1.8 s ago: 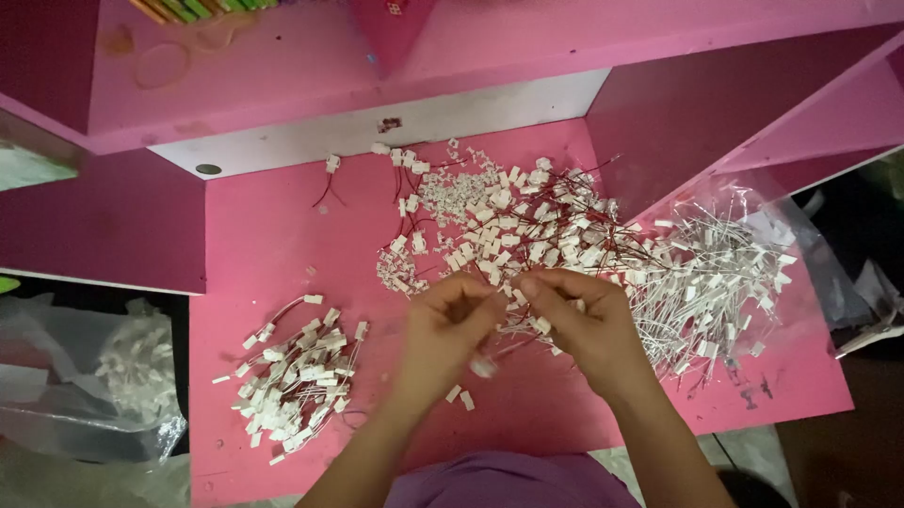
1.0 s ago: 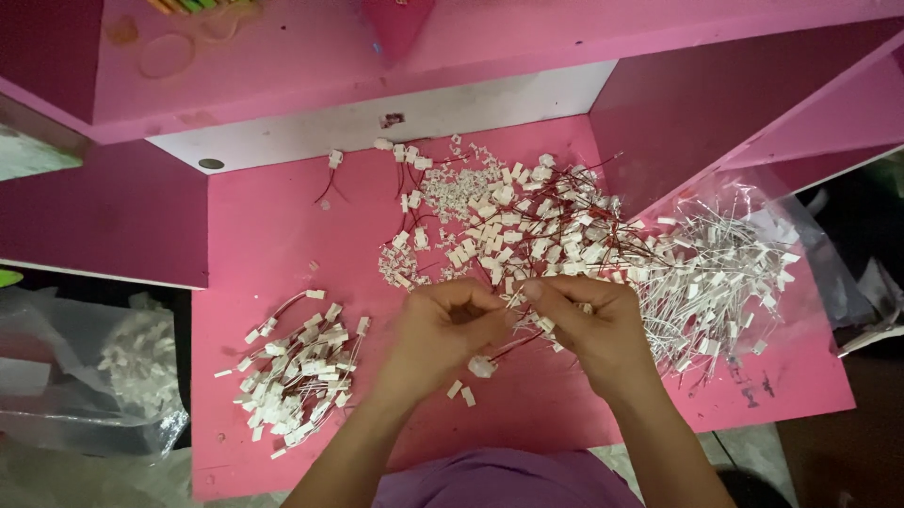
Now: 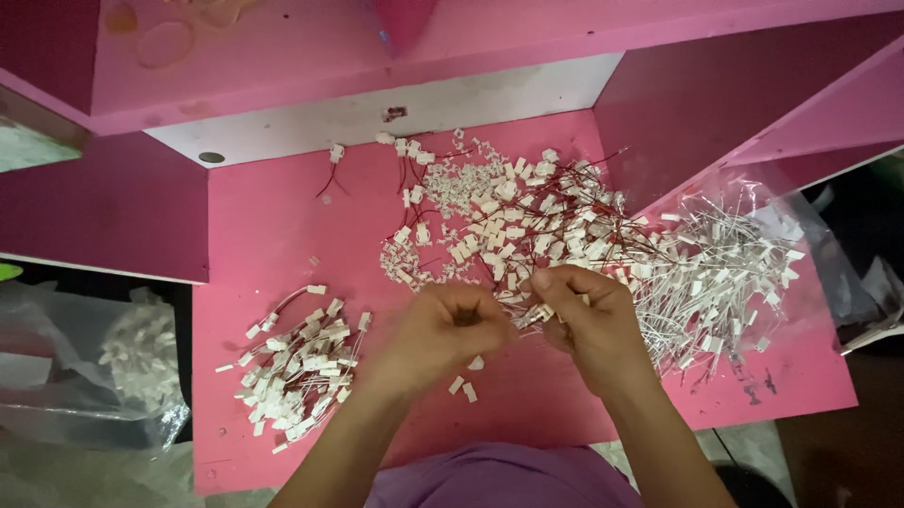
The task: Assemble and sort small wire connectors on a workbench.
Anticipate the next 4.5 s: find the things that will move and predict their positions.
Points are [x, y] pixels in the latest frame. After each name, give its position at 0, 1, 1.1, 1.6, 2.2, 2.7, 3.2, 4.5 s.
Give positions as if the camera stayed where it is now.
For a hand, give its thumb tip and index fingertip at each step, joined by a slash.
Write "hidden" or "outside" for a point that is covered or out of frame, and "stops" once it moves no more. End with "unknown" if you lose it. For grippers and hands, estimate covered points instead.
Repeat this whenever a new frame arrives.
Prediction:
red-wired white connector assembly: [531, 316] [517, 332] [519, 321] [514, 320] [517, 310] [510, 336] [507, 305] [507, 311]
left hand: [502, 334]/[504, 338] [504, 327]/[492, 335] [506, 328]/[502, 337] [510, 324]/[509, 331] [452, 284]/[461, 282] [450, 279]/[447, 260] [497, 294]/[501, 288] [503, 316]/[503, 299]
right hand: [546, 277]/[534, 289] [536, 290]/[529, 308] [529, 287]/[523, 298] [514, 290]/[508, 296] [521, 302]/[511, 304] [531, 314]/[520, 317] [514, 298]/[499, 297] [518, 294]/[517, 301]

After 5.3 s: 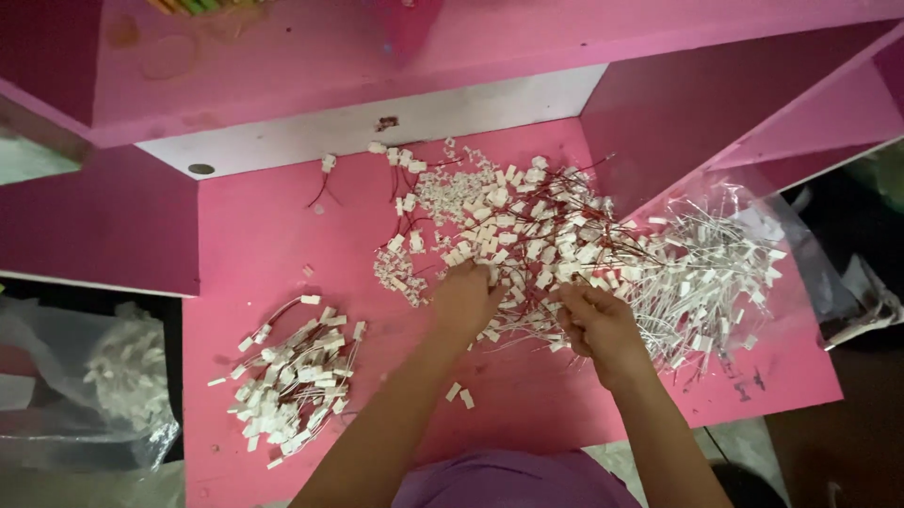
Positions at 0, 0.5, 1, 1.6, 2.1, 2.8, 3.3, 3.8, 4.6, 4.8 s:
red-wired white connector assembly: [568, 294] [518, 317] [507, 322] [525, 308] [520, 319] [524, 320] [523, 318] [517, 314] [511, 304] [499, 316]
left hand: [503, 288]/[486, 287] [489, 311]/[493, 304] [492, 289]/[504, 287] [522, 311]/[525, 308] [521, 310]/[525, 306] [499, 330]/[496, 332] [502, 336]/[496, 337] [504, 327]/[500, 329] [445, 300]/[449, 295] [416, 279]/[415, 278]
right hand: [567, 287]/[552, 303] [515, 327]/[508, 314] [506, 330]/[498, 330] [543, 288]/[533, 285] [544, 285]/[527, 285] [542, 321]/[522, 292] [542, 311]/[528, 296] [522, 312]/[514, 298] [560, 290]/[551, 280] [545, 299]/[534, 294]

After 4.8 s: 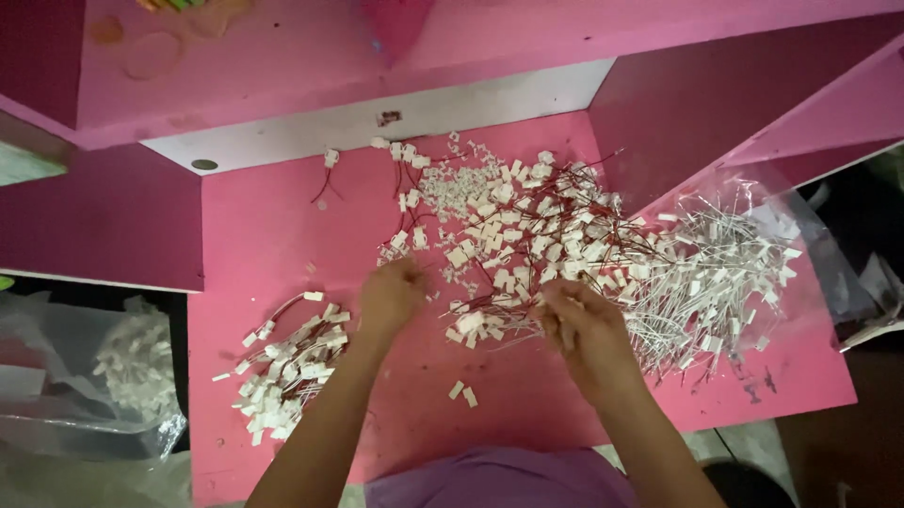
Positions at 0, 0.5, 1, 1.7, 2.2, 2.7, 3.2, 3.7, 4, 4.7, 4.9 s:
red-wired white connector assembly: [506, 310] [503, 325] [494, 323] [492, 321] [521, 301] [520, 302] [583, 325] [581, 386] [574, 379] [556, 391] [555, 411]
white-wired connector: hidden hidden hidden hidden hidden hidden hidden hidden [567, 333] [538, 331] [545, 329]
left hand: [422, 272]/[421, 270] [442, 270]/[441, 262] [437, 268]/[435, 267] [500, 292]/[504, 272] [512, 312]/[511, 296] [515, 314]/[514, 292] [496, 321]/[499, 318] [511, 338]/[511, 333] [531, 349]/[544, 335] [540, 312]/[550, 317] [537, 307]/[559, 315]
right hand: [552, 293]/[541, 289] [530, 300]/[520, 298] [516, 295]/[510, 302] [518, 299]/[509, 305] [538, 285]/[534, 291] [529, 287]/[528, 302] [611, 279]/[604, 295] [575, 353]/[571, 342] [583, 346]/[573, 347] [560, 345]/[541, 337] [555, 351]/[535, 356]

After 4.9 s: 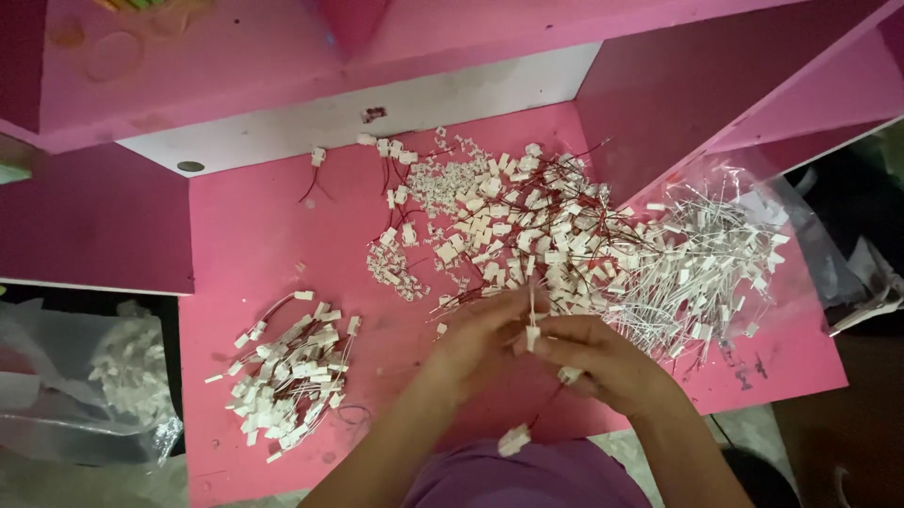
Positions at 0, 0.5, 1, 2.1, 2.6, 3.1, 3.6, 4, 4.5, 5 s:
red-wired white connector assembly: [544, 406] [550, 395] [539, 353] [565, 334] [560, 336] [544, 344] [538, 280] [527, 301] [535, 304] [522, 307]
white-wired connector: [533, 325] [534, 327] [526, 310] [526, 338] [549, 305] [546, 306] [541, 321] [536, 319] hidden hidden
left hand: [525, 303]/[547, 310] [534, 332]/[542, 327] [526, 307]/[530, 305] [528, 314]/[543, 323] [542, 323]/[548, 309] [532, 315]/[537, 319] [520, 341]/[519, 344] [526, 338]/[515, 343] [523, 323]/[516, 333] [507, 316]/[495, 321]
right hand: [543, 347]/[524, 352] [539, 359]/[540, 367] [562, 319]/[546, 303] [569, 283]/[561, 284] [573, 284]/[558, 282] [560, 291]/[542, 286] [570, 287]/[563, 299] [547, 292]/[552, 315] [559, 285]/[529, 284] [535, 298]/[519, 295]

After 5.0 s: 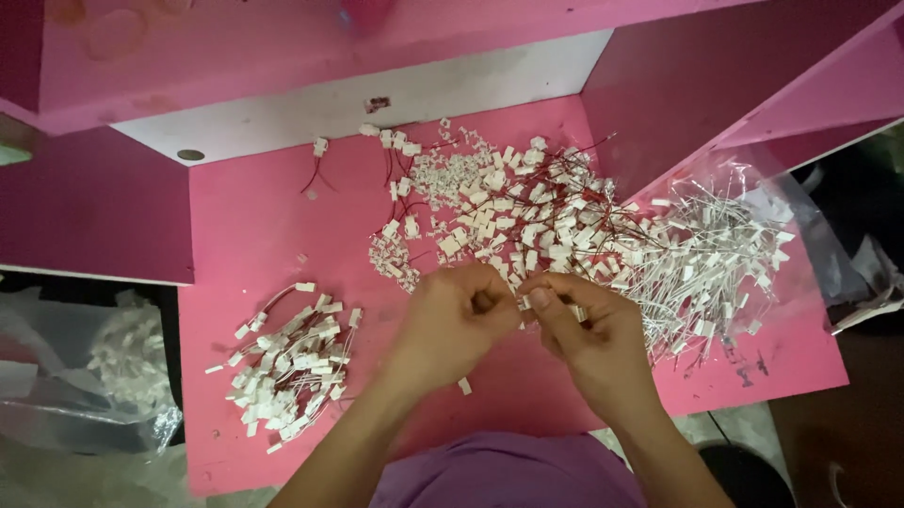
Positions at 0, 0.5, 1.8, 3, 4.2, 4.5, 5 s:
red-wired white connector assembly: [524, 303] [526, 304] [506, 302] [434, 303] hidden hidden hidden
red-wired white connector: hidden hidden hidden hidden [469, 295] [467, 287] [503, 296]
left hand: [509, 312]/[497, 318] [508, 310]/[509, 311] [502, 297]/[505, 300] [415, 315]/[421, 296] [463, 306]/[463, 312] [462, 271]/[462, 259] [500, 295]/[505, 297]
right hand: [538, 295]/[521, 292] [539, 298]/[522, 293] [516, 303]/[506, 309] [518, 298]/[513, 303] [503, 333]/[493, 326] [512, 316]/[507, 311] [505, 325]/[491, 328]

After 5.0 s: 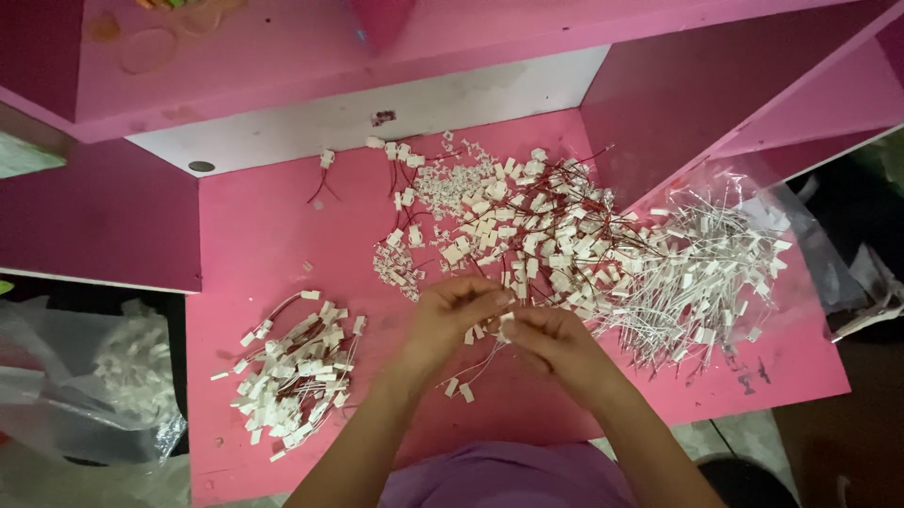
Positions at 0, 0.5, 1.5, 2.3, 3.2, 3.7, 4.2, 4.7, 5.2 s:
white-wired connector: [489, 353] [509, 334] [503, 341] [498, 342] stops
red-wired white connector: [506, 301] [522, 296] [530, 312] [519, 307] [516, 306] [522, 317] stops
left hand: [502, 299]/[507, 302] [514, 304]/[518, 302] [494, 299]/[489, 309] [500, 330]/[490, 333] [505, 319]/[500, 325] [500, 335]/[489, 341] [498, 332]/[488, 335] [506, 327]/[495, 334] [498, 326]/[500, 329]
right hand: [507, 329]/[494, 332] [540, 289]/[528, 283] [546, 294]/[524, 272] [543, 310]/[524, 288] [519, 325]/[505, 297] [542, 305]/[525, 298] [544, 305]/[525, 297] [533, 308]/[521, 300] [531, 307]/[519, 296]

